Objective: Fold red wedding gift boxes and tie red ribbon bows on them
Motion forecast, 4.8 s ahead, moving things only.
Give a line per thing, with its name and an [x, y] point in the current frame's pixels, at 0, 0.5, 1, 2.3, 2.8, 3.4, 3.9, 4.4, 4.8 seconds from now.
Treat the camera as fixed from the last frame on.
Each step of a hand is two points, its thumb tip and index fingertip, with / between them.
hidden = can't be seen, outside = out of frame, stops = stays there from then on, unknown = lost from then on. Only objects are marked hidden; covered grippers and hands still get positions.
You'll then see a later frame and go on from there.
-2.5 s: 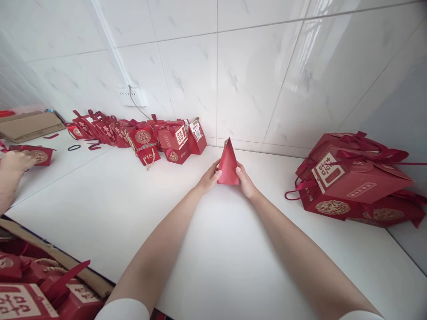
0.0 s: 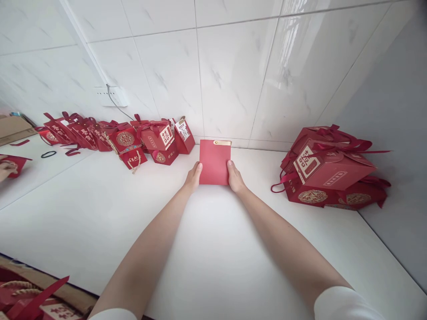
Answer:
left hand: [200, 163]/[207, 164] [201, 162]/[207, 164] [200, 162]/[205, 164] [187, 161]/[199, 154] [202, 166]/[205, 155] [200, 164]/[207, 159] [200, 164]/[207, 158] [220, 176]/[203, 153] [219, 174]/[204, 154]
right hand: [230, 161]/[221, 161] [229, 161]/[221, 162] [228, 161]/[221, 163] [232, 157]/[213, 162] [236, 157]/[213, 165] [238, 157]/[214, 165] [238, 157]/[214, 164] [221, 165]/[227, 155] [222, 164]/[228, 154]

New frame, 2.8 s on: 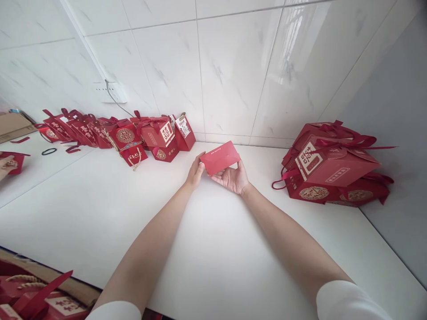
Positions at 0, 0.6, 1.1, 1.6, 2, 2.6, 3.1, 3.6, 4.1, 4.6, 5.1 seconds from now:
red triangular gift box with window and gold clip: [220, 158] [219, 159] [219, 159] [218, 156] [219, 156] [220, 154] [219, 157] [219, 156] [211, 161] [212, 163] [209, 165]
left hand: [202, 163]/[206, 152] [200, 161]/[207, 156] [201, 161]/[207, 155] [221, 173]/[204, 150] [220, 171]/[205, 151] [215, 170]/[204, 154] [211, 171]/[209, 167] [207, 164]/[209, 168] [201, 162]/[190, 146] [201, 160]/[193, 144] [193, 145]/[196, 144]
right hand: [237, 154]/[214, 162] [239, 154]/[215, 162] [239, 154]/[215, 161] [221, 162]/[228, 152] [223, 161]/[229, 151] [217, 165]/[236, 149] [236, 155]/[229, 154] [234, 156]/[230, 156] [224, 161]/[222, 157] [223, 162]/[222, 158] [220, 164]/[219, 158]

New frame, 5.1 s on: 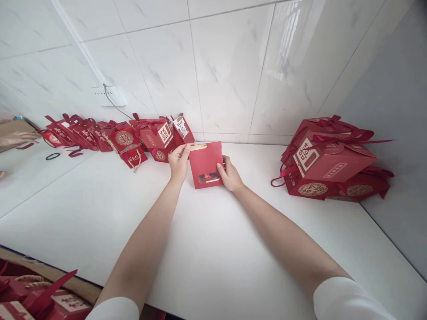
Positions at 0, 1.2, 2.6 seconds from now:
red triangular gift box with window and gold clip: [207, 164] [207, 172] [202, 178]
left hand: [190, 145]/[194, 144] [197, 162]/[195, 159] [204, 167]/[202, 162]
right hand: [218, 163]/[217, 157] [214, 169]/[215, 162] [210, 173]/[207, 165]

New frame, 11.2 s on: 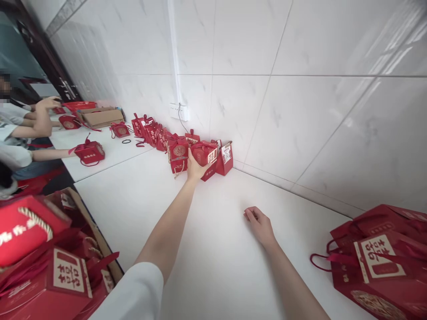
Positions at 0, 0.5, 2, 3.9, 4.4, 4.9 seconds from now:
left hand: [211, 164]/[189, 149] [212, 171]/[194, 158] unknown
right hand: [248, 210]/[246, 215] [249, 214]/[248, 216] [198, 203]/[192, 201] [246, 219]/[243, 218] [240, 216]/[238, 216] [239, 213]/[237, 214]

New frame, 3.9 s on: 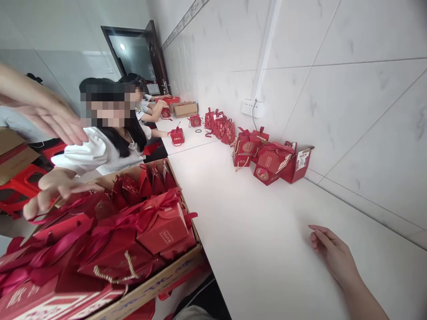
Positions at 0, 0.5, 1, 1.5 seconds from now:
red gift box with white label: [299, 164] [299, 164] [299, 164] [305, 154]
right hand: [316, 231]/[310, 228] [308, 224]/[304, 224] [311, 221]/[304, 221] [308, 216]/[301, 217]

